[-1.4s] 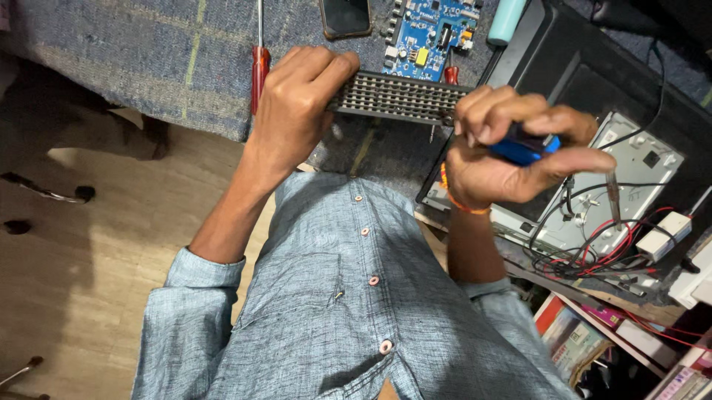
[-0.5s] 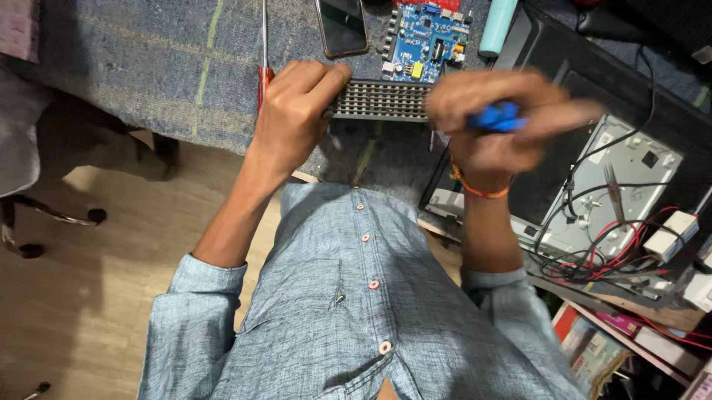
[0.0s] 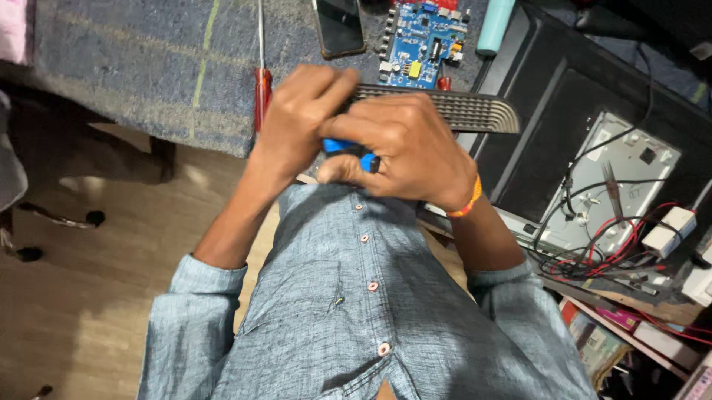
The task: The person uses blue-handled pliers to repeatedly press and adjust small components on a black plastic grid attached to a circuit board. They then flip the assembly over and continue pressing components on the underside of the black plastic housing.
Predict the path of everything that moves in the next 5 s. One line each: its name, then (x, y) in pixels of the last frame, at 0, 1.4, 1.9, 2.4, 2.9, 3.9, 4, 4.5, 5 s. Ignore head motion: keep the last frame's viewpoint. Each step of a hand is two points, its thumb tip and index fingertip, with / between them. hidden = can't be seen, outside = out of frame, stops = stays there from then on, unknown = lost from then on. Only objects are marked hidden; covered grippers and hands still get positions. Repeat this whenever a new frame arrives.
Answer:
blue-handled pliers: (349, 149) (469, 136) (502, 124) (413, 137) (519, 150) (516, 148) (511, 140) (547, 142) (494, 128)
black plastic grid housing: (439, 109) (390, 102) (407, 105) (379, 98) (411, 112) (410, 117) (410, 117) (416, 117) (409, 114)
left hand: (347, 109)/(356, 76) (336, 99)/(351, 72) (340, 94)/(354, 72) (341, 96)/(351, 71) (349, 100)/(363, 79) stops
right hand: (321, 184)/(334, 136) (508, 154)/(419, 144) (621, 132)/(528, 102) (465, 146)/(402, 132) (579, 156)/(493, 147) (598, 161)/(522, 137) (641, 139)/(548, 122) (696, 146)/(642, 101) (605, 146)/(504, 109)

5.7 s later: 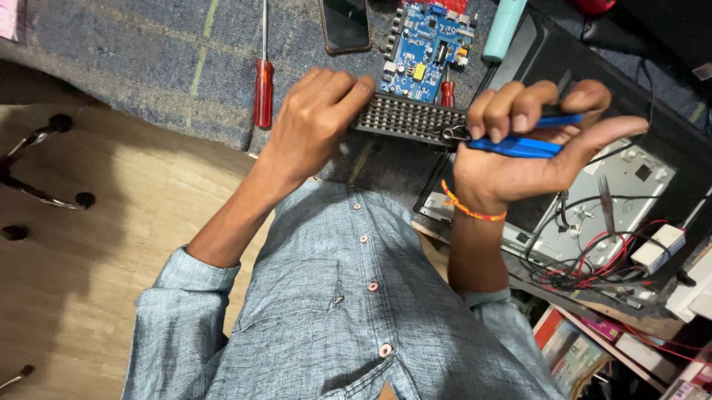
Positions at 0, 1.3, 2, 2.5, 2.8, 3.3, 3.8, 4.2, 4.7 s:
blue-handled pliers: (506, 142) (527, 135) (482, 169) (514, 134) (499, 168) (492, 120) (501, 135) (482, 141) (456, 151)
black plastic grid housing: (418, 119) (421, 117) (397, 115) (413, 114) (402, 113) (403, 111) (417, 116) (403, 116) (386, 110)
right hand: (629, 141)/(556, 108) (676, 134)/(611, 93) (468, 173)/(429, 162) (636, 133)/(539, 113) (558, 191)/(453, 160) (582, 122)/(478, 107) (639, 147)/(545, 95) (591, 158)/(471, 118) (464, 170)/(403, 152)

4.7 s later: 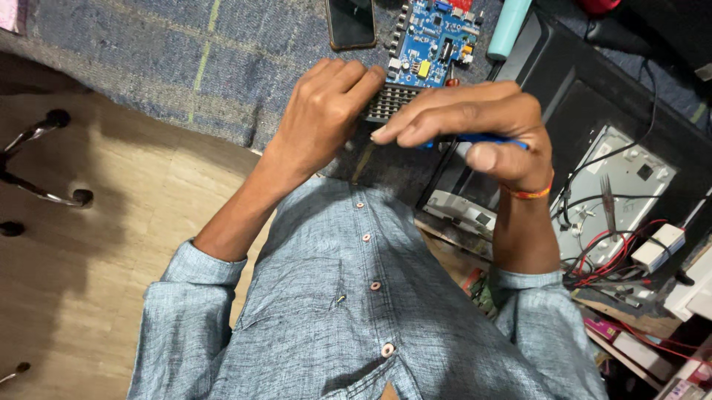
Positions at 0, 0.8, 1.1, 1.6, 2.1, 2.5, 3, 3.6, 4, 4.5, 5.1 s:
blue-handled pliers: (472, 139) (512, 137) (423, 197) (511, 143) (501, 154) (479, 139) (528, 150) (517, 157) (421, 174) (440, 203) (481, 108)
black plastic grid housing: (395, 101) (420, 107) (435, 106) (424, 113) (400, 109) (401, 108) (423, 116) (424, 114) (434, 117) (437, 114) (416, 111)
right hand: (482, 157)/(417, 141) (610, 129)/(536, 117) (410, 213)/(358, 181) (610, 156)/(523, 122) (523, 173)/(445, 147) (529, 149)/(459, 139) (633, 140)/(536, 142) (624, 158)/(537, 140) (369, 242)/(392, 225) (403, 239)/(422, 214) (568, 124)/(542, 63)

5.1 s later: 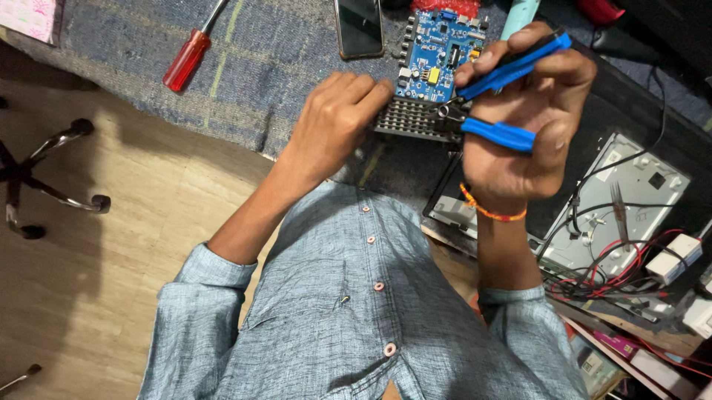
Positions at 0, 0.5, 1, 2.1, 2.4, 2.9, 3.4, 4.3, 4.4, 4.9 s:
blue-handled pliers: (481, 116) (460, 119) (439, 120) (402, 85) (422, 95) (419, 190) (469, 87) (438, 103) (434, 106) (408, 103)
black plastic grid housing: (421, 119) (407, 115) (404, 120) (397, 112) (398, 114) (437, 114) (419, 130) (401, 113) stops
left hand: (366, 108)/(387, 86) (371, 112)/(378, 89) (376, 115)/(379, 97) (372, 107)/(377, 87) (375, 109)/(379, 91) (376, 115)/(384, 96) (376, 123)/(386, 103) (374, 107)/(380, 89) stops
right hand: (565, 131)/(539, 73) (557, 172)/(521, 67) (512, 184)/(484, 74) (423, 112)/(410, 18) (439, 82)/outside (402, 204)/(412, 176) (590, 21)/(512, 19) (545, 99)/(478, 14) (527, 114)/(475, 6) (414, 146)/(440, 35)

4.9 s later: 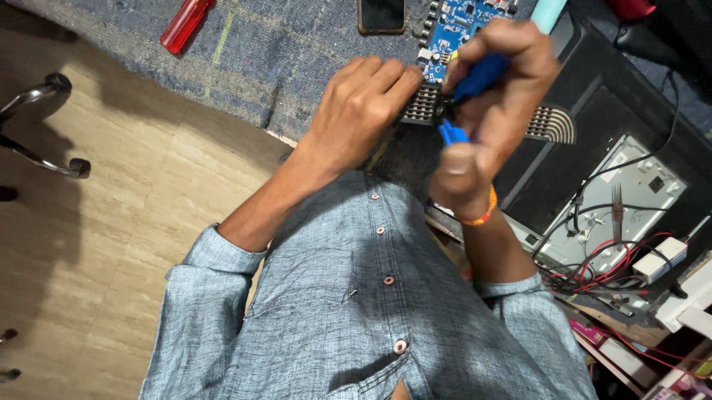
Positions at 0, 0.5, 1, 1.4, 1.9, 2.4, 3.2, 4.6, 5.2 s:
blue-handled pliers: (458, 102) (482, 83) (470, 177) (562, 82) (568, 174) (597, 154) (532, 123) (507, 124) (524, 98)
black plastic grid housing: (424, 104) (432, 113) (425, 106) (459, 120) (461, 114) (469, 117) (437, 126) (424, 107) (448, 114)
left hand: (402, 99)/(412, 75) (404, 101)/(414, 81) (400, 97)/(410, 81) (402, 100)/(414, 82) (398, 98)/(415, 79) (397, 101)/(414, 80) (399, 115)/(410, 93) (397, 93)/(410, 73) (393, 95)/(414, 77)
right hand: (468, 153)/(499, 28) (588, 5)/(518, 17) (475, 209)/(480, 146) outside/(637, 22) (693, 210)/(651, 133) outside/(677, 123) (554, 141)/(538, 81) (583, 138)/(523, 97) (665, 77)/(600, 44)

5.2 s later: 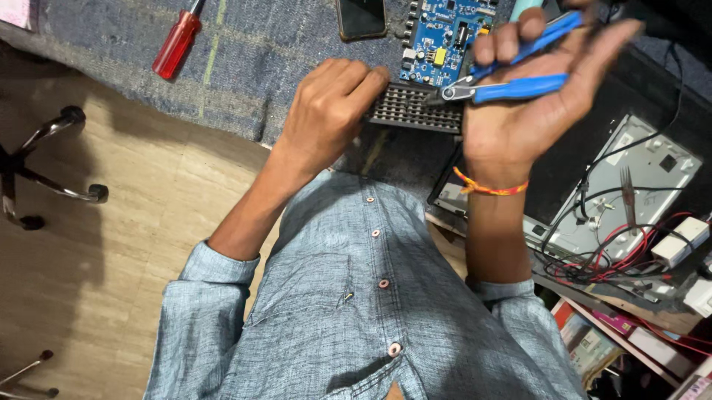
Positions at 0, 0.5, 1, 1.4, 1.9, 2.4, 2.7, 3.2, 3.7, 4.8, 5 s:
blue-handled pliers: (501, 84) (488, 92) (478, 100) (483, 118) (488, 89) (473, 109) (483, 99) (474, 103) (505, 112) (505, 88) (495, 89)
black plastic grid housing: (423, 108) (416, 105) (394, 103) (395, 98) (416, 100) (395, 113) (397, 108) (400, 100) (421, 106) (428, 105) (422, 104)
left hand: (367, 94)/(384, 75) (368, 94)/(383, 73) (369, 90)/(383, 70) (374, 90)/(382, 70) (370, 88)/(380, 71) (385, 102)/(386, 73) (382, 96)/(383, 73) (369, 92)/(384, 71) (370, 94)/(387, 75) (373, 91)/(387, 73) (373, 88)/(386, 71)
right hand: (642, 48)/(570, 21) (625, 92)/(514, 34) (553, 116)/(443, 90) (507, 136)/(445, 116) (559, 83)/(517, 35) (451, 130)/(403, 119) (447, 115)/(397, 99) (527, 93)/(465, 72) (604, 115)/(566, 68) (630, 86)/(543, 34) (605, 90)/(502, 52)

